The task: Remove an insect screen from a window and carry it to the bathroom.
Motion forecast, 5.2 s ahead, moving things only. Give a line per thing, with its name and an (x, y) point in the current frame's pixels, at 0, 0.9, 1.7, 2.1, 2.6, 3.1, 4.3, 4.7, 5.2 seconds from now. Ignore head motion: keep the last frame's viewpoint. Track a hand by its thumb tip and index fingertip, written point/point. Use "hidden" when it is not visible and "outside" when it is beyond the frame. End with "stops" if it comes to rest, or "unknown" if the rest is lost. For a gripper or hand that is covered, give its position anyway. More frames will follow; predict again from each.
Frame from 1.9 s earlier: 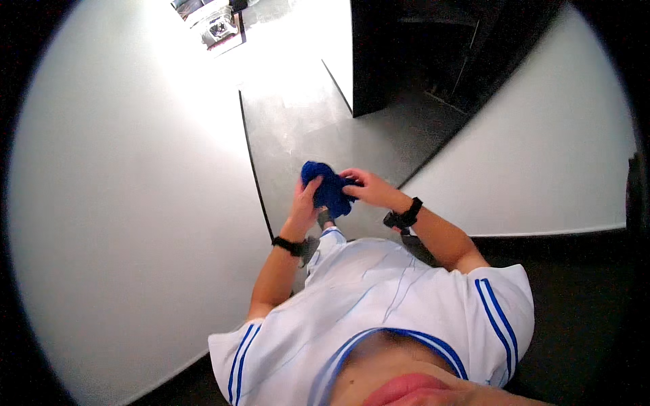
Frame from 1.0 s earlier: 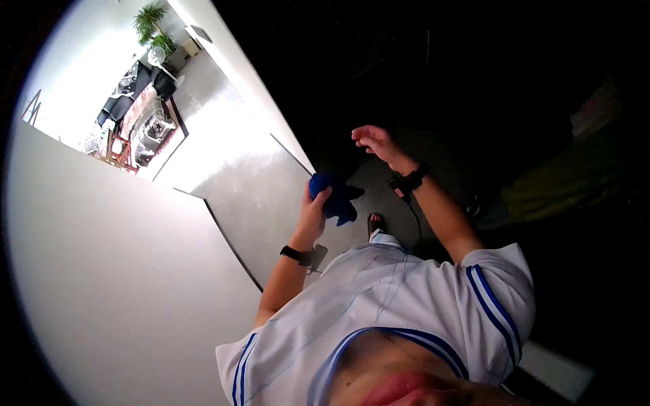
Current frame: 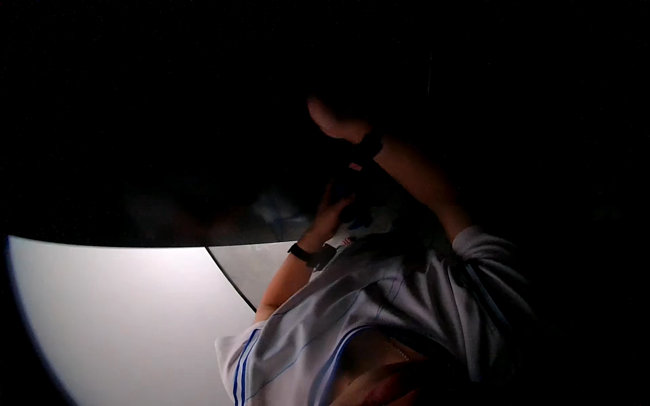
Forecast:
blue cloth: (350, 198) (379, 107) (420, 45) (413, 66) (421, 48) (428, 48) stops
left hand: (352, 192)/(338, 172) (365, 89)/(369, 89) (369, 71)/(368, 73) (359, 83)/(358, 85) (394, 87)/(391, 79) (337, 58)/(352, 60) (335, 43)/(339, 42) (339, 45)/(344, 48) (325, 35)/(322, 40)
right hand: (309, 92)/(298, 99) (377, 62)/(372, 65) (418, 39)/(417, 28) (407, 67)/(401, 56) (417, 45)/(413, 35) (373, 37)/(369, 35) (338, 49)/(336, 51) (348, 55)/(345, 57) (355, 31)/(349, 30)

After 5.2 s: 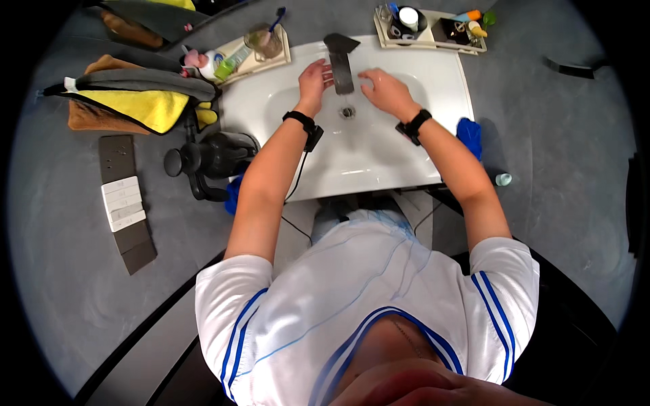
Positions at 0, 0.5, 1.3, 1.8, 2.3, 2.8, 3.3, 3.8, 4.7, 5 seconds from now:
left hand: (324, 61)/(324, 59) (329, 53)/(328, 58) (327, 54)/(331, 59) (351, 83)/(357, 85) (340, 62)/(334, 54) (339, 53)/(334, 52) (361, 79)/(340, 55) (359, 117)/(362, 108) (339, 80)/(352, 80) (329, 80)/(340, 80)
right hand: (366, 85)/(363, 74) (357, 107)/(356, 97) (353, 112)/(348, 109) (363, 111)/(359, 109) (341, 83)/(332, 88) (351, 92)/(344, 97) (354, 98)/(346, 104) (349, 78)/(340, 84) (325, 87)/(328, 56) (350, 120)/(346, 94)

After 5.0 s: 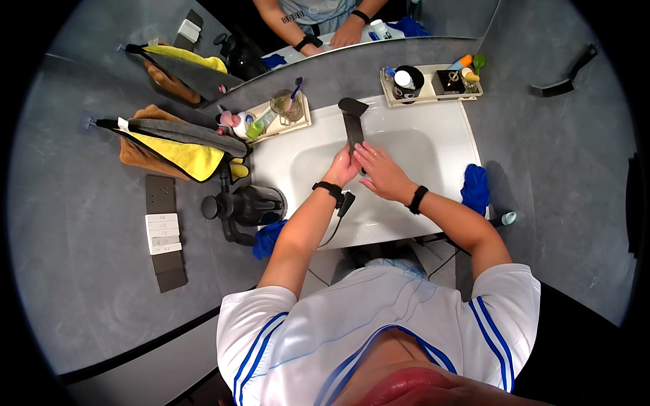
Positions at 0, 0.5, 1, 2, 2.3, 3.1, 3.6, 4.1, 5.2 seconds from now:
blue cloth: (475, 189) (475, 189) (475, 189) (434, 206) (353, 247) (364, 253) (392, 241) (462, 192) (441, 239)
left hand: (350, 137)/(359, 137) (355, 153)/(363, 152) (363, 159)/(367, 158) (364, 200)/(367, 187) (347, 184)/(368, 185) (385, 230)/(384, 211) (387, 212)/(415, 223) (351, 219)/(362, 210) (250, 332)/(253, 324)
right hand: (364, 173)/(360, 150) (367, 137)/(364, 139) (381, 126)/(370, 111) (442, 174)/(448, 172) (358, 219)/(362, 212) (396, 208)/(371, 212) (408, 206)/(389, 206) (460, 186)/(468, 174) (190, 282)/(181, 269)

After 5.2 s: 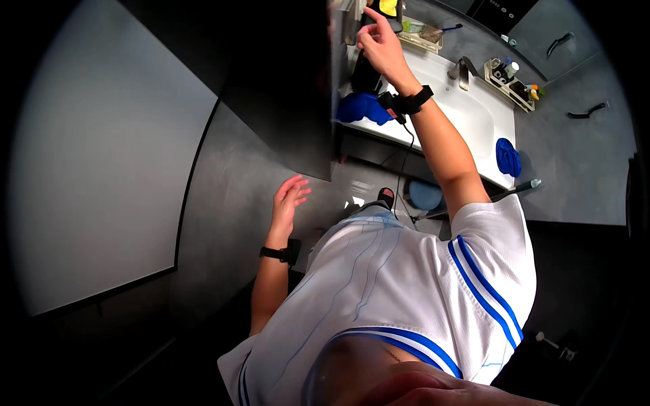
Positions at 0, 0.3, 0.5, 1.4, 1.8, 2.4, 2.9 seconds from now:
left hand: (299, 181)/(304, 174) (257, 186)/(265, 180) (242, 170)/(250, 165) (165, 96)/(172, 96) (189, 40)/(195, 39) outside outside
right hand: (363, 30)/(365, 14) (357, 29)/(359, 14) (381, 16)/(378, 13) (334, 143)/(335, 146) (241, 118)/(246, 120) outside outside

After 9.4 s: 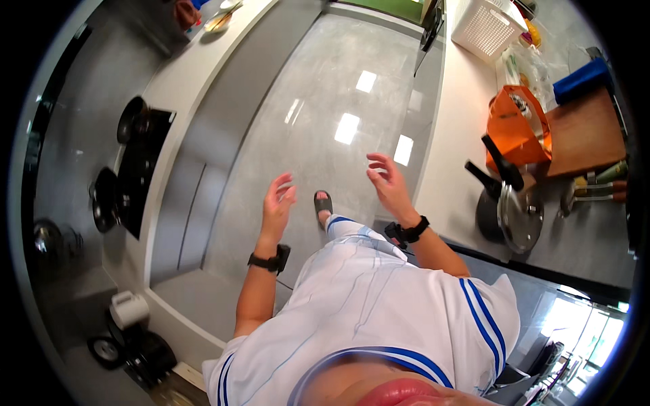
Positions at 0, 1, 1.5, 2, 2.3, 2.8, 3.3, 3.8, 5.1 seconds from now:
left hand: (287, 193)/(284, 180) outside outside outside outside outside outside outside outside/(486, 3)
right hand: (367, 171)/(368, 155) (343, 17)/(350, 14) outside outside outside outside outside outside (500, 21)/(496, 24)

